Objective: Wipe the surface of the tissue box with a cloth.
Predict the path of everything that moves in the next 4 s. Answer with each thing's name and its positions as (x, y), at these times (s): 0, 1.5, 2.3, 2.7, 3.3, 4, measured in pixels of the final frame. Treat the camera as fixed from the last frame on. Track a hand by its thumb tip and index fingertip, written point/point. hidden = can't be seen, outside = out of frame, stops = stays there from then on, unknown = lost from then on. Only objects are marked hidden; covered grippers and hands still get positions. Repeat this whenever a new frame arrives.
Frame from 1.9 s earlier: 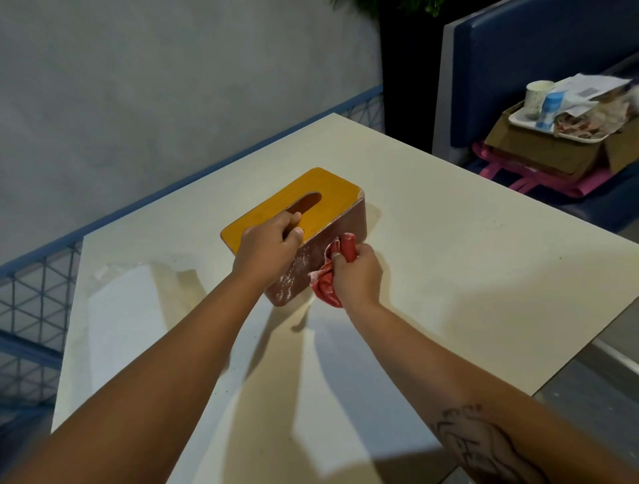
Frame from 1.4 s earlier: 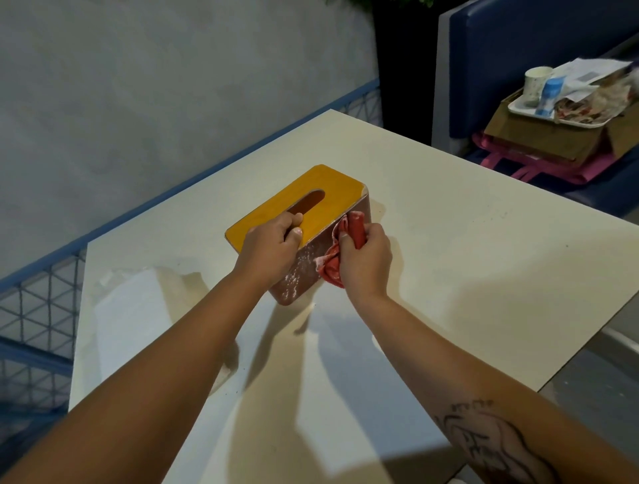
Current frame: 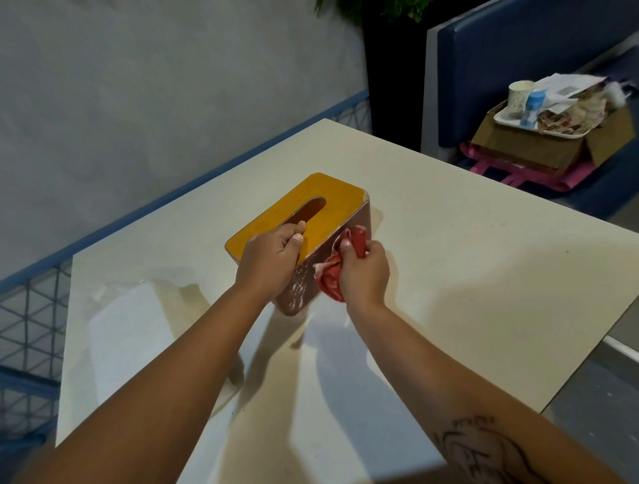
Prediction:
red cloth: (336, 265) (300, 305) (307, 296) (271, 338) (337, 278) (349, 279)
right hand: (349, 235)/(350, 242) (309, 285)/(309, 279) (322, 270)/(318, 268) (287, 312)/(279, 310) (344, 260)/(347, 259) (345, 266)/(341, 261)

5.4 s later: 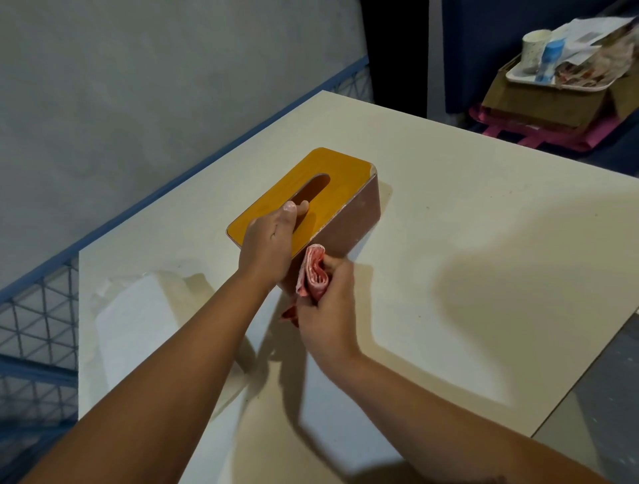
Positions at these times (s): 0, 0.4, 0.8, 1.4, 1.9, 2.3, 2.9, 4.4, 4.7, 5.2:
brown tissue box base: (326, 230) (333, 219) (328, 229) (325, 235) (321, 237) (321, 241) (319, 243) (327, 239) (325, 240) (325, 245)
red cloth: (310, 277) (310, 264) (310, 277) (343, 259) (322, 288) (367, 217) (365, 217) (371, 237) (362, 247) (369, 208)
right hand: (299, 288)/(311, 258) (307, 256)/(327, 239) (309, 265)/(328, 248) (345, 254)/(348, 241) (335, 276)/(333, 268) (372, 200)/(374, 193) (369, 204)/(371, 192) (373, 229)/(371, 220) (354, 244)/(353, 244) (375, 192)/(371, 181)

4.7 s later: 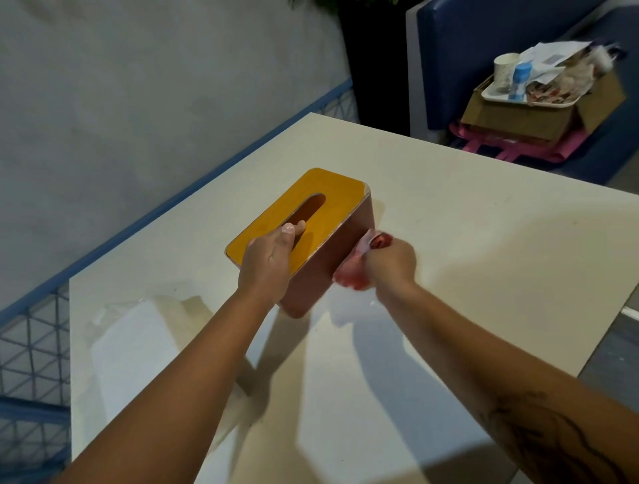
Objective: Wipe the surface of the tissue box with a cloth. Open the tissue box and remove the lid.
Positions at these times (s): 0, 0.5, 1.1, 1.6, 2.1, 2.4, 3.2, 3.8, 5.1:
brown tissue box base: (319, 256) (320, 262) (310, 273) (327, 246) (322, 260) (325, 253) (278, 279) (278, 279) (323, 256)
red cloth: (357, 262) (364, 225) (329, 250) (307, 276) (370, 242) (329, 289) (392, 239) (501, 167) (497, 195)
left hand: (283, 221)/(302, 219) (284, 221)/(301, 218) (280, 218)/(304, 220) (285, 213)/(311, 220) (278, 220)/(305, 221) (284, 220)/(304, 221) (395, 196)/(400, 208) (486, 161)/(492, 148) (339, 182)/(325, 173)
right hand: (350, 260)/(349, 260) (368, 210)/(364, 199) (337, 251)/(324, 241) (314, 286)/(290, 265) (374, 233)/(376, 223) (339, 285)/(341, 268) (409, 195)/(380, 203) (499, 137)/(489, 139) (379, 172)/(363, 156)

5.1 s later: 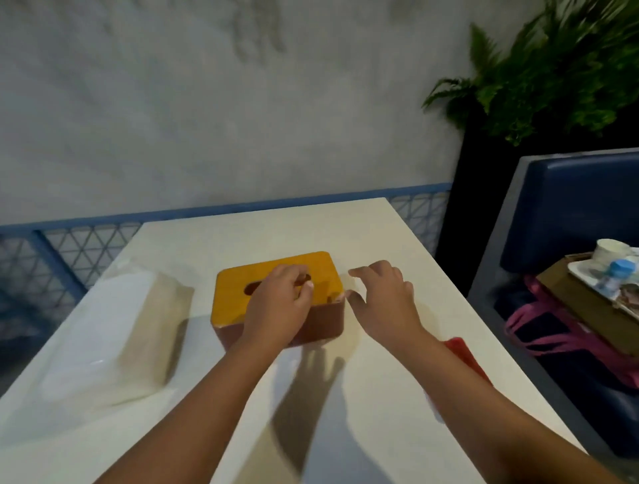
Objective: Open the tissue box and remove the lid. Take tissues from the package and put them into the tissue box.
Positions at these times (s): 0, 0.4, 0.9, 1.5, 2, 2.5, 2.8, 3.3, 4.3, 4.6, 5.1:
brown tissue box base: (305, 319) (279, 334) (277, 333) (270, 330) (271, 301) stops
yellow slotted lid: (277, 285) (280, 284) (277, 282) (273, 283) (270, 251) (334, 262) (387, 276) (407, 289) (395, 299) (399, 295) (408, 291)
left hand: (308, 275)/(307, 262) (213, 279)/(211, 263) (203, 283)/(207, 270) (192, 292)/(201, 274) (196, 257)/(205, 257) (264, 223)/(269, 221) (339, 226)/(327, 207) (385, 267)/(397, 269) (377, 280)/(375, 276) (384, 267)/(380, 263) (286, 234)/(284, 230)
right hand: (348, 286)/(349, 264) (244, 310)/(250, 282) (214, 305)/(229, 281) (208, 299)/(228, 276) (219, 250)/(223, 230) (326, 229)/(340, 204) (396, 257)/(406, 227) (424, 272)/(433, 257) (409, 280)/(420, 277) (401, 260)/(407, 252) (306, 231)/(313, 225)

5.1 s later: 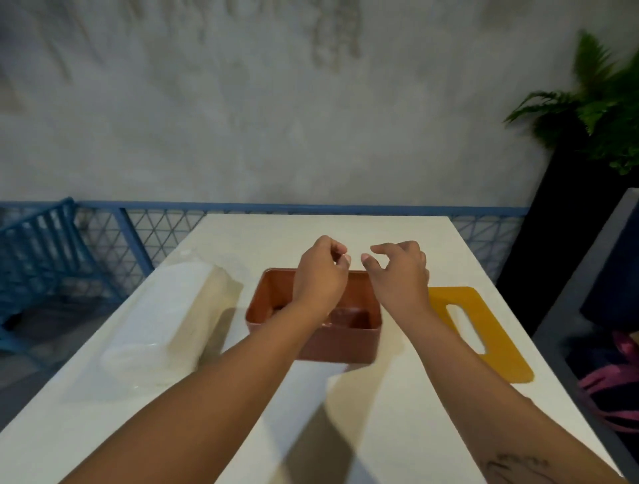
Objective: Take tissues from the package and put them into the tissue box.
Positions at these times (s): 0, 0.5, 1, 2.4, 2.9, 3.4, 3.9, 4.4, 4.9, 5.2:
plastic tissue package: (172, 321) (172, 321) (181, 322) (155, 281) (148, 275) (161, 275) (164, 277) (168, 278) stops
left hand: (346, 249)/(344, 244) (189, 258)/(188, 250) (163, 285)/(157, 298) (159, 310)/(141, 256) (155, 318)/(122, 256) (162, 320)/(129, 256) (163, 292)/(148, 258) (173, 311)/(151, 257) stops
right hand: (367, 249)/(375, 242) (191, 269)/(208, 247) (177, 285)/(211, 307) (149, 237)/(155, 219) (161, 233)/(154, 234) (152, 243)/(152, 235) (156, 245)/(164, 244) (164, 246)/(160, 246) stops

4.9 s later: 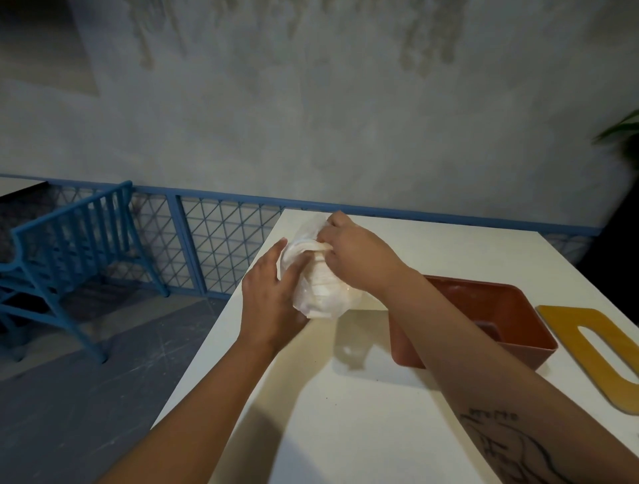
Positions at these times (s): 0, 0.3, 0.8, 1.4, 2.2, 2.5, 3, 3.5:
plastic tissue package: (321, 277) (320, 278) (312, 288) (314, 277) (332, 298) stops
stack of white tissues: (312, 247) (308, 252) (306, 272) (309, 287) (421, 358) (436, 356) (510, 411) (521, 414)
left hand: (319, 309)/(306, 254) (316, 308)/(305, 257) (319, 305)/(291, 280) (319, 311)/(299, 273) (367, 360)/(316, 322) (415, 370)/(329, 345) (475, 419)/(436, 388) (497, 428)/(463, 388)
right hand: (328, 247)/(315, 235) (330, 247)/(319, 238) (323, 264)/(312, 247) (328, 289)/(323, 278) (471, 336)/(444, 327) (521, 343)/(512, 339) (576, 404)/(570, 384) (558, 427)/(568, 394)

